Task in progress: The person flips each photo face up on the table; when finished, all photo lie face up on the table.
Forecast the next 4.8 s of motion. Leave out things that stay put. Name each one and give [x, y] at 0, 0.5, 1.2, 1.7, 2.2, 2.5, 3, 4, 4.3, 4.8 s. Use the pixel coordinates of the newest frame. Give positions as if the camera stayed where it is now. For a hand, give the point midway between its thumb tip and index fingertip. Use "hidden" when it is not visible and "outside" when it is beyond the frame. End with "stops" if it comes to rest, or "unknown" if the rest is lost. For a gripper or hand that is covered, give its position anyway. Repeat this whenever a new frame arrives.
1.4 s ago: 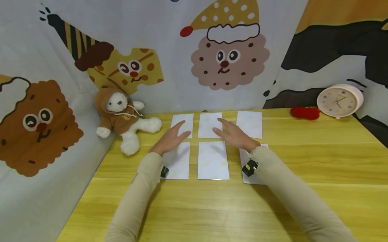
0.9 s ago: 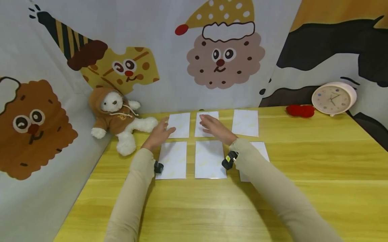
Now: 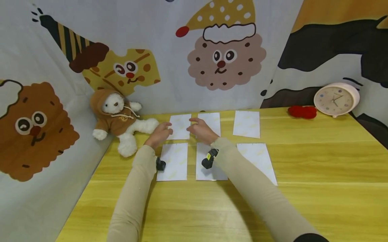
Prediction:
photo of motorcycle rider: [180, 126] [181, 126] [183, 118] [183, 118] [183, 122] [185, 121] [186, 119] [182, 120] [180, 123] [180, 126]
left hand: [173, 127] [178, 127] [188, 122] [184, 116] [182, 112] [180, 113] [175, 117] [172, 123] [172, 126] [173, 130]
right hand: [189, 124] [189, 123] [187, 119] [184, 115] [181, 113] [180, 115] [180, 120] [189, 120] [186, 123] [186, 129]

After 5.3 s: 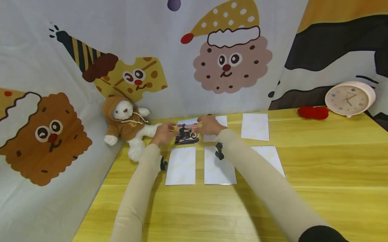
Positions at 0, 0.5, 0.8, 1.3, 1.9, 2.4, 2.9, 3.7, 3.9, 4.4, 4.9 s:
photo of woman in suit: [216, 128] [216, 128] [216, 128] [217, 128] [218, 125] [216, 121] [217, 123] [216, 120] [218, 117] [213, 118] [215, 123]
left hand: [179, 128] [199, 122] [203, 128] [209, 128] [219, 130] [222, 119] [221, 114] [211, 114] [208, 116] [204, 121] [208, 128]
right hand: [197, 127] [218, 120] [226, 119] [231, 121] [230, 116] [224, 110] [220, 113] [213, 116] [216, 117] [221, 118] [224, 124]

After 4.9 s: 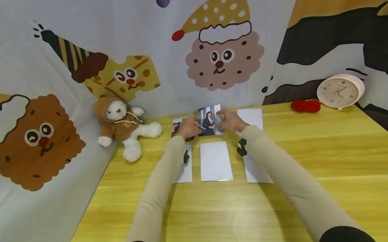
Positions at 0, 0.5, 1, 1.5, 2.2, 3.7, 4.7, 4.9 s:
left hand: [203, 126] [203, 129] [203, 131] [212, 121] [241, 120] [254, 110] [242, 110] [238, 111]
right hand: [219, 121] [219, 125] [219, 126] [232, 120] [266, 115] [256, 107] [241, 115] [243, 117]

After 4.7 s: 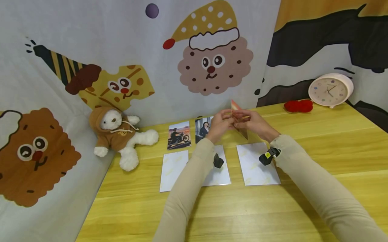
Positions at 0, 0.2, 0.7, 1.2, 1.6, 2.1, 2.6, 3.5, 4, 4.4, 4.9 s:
photo of person in garden: [173, 169] [173, 169] [173, 169] [173, 169] [173, 169] [173, 169] [173, 169] [173, 169] [172, 167] [171, 162] [171, 157]
left hand: [235, 113] [232, 114] [226, 116] [230, 129] [230, 132] [228, 131] [189, 150] [162, 167] [160, 163] [159, 154] [173, 154]
right hand: [235, 118] [237, 120] [245, 117] [248, 121] [249, 126] [249, 126] [243, 132] [186, 162] [181, 164] [172, 161] [173, 151]

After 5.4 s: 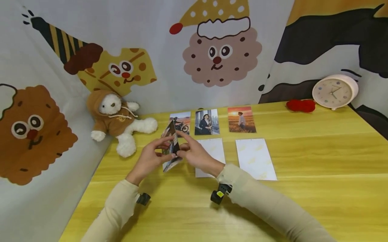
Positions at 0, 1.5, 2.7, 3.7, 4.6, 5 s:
photo of person in garden: [172, 146] [172, 159] [172, 155] stops
left hand: [175, 146] [165, 159] [190, 156] [194, 156] [208, 144] [211, 144]
right hand: [177, 141] [181, 165] [211, 145] [220, 154] [213, 149] [211, 147]

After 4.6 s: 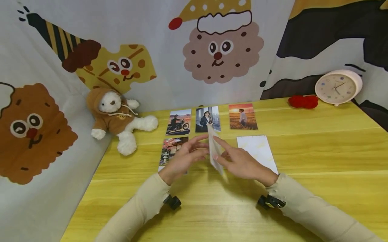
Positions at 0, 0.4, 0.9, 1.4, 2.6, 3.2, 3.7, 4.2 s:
photo of man in gym: [215, 151] [211, 149] [209, 149] [211, 146] [209, 155] [209, 154] [209, 150] [209, 150]
left hand: [209, 142] [211, 142] [213, 142] [205, 148] [198, 157] [199, 156] [227, 153] [240, 156]
right hand: [214, 147] [212, 145] [213, 141] [218, 145] [217, 157] [218, 156] [238, 158] [261, 160]

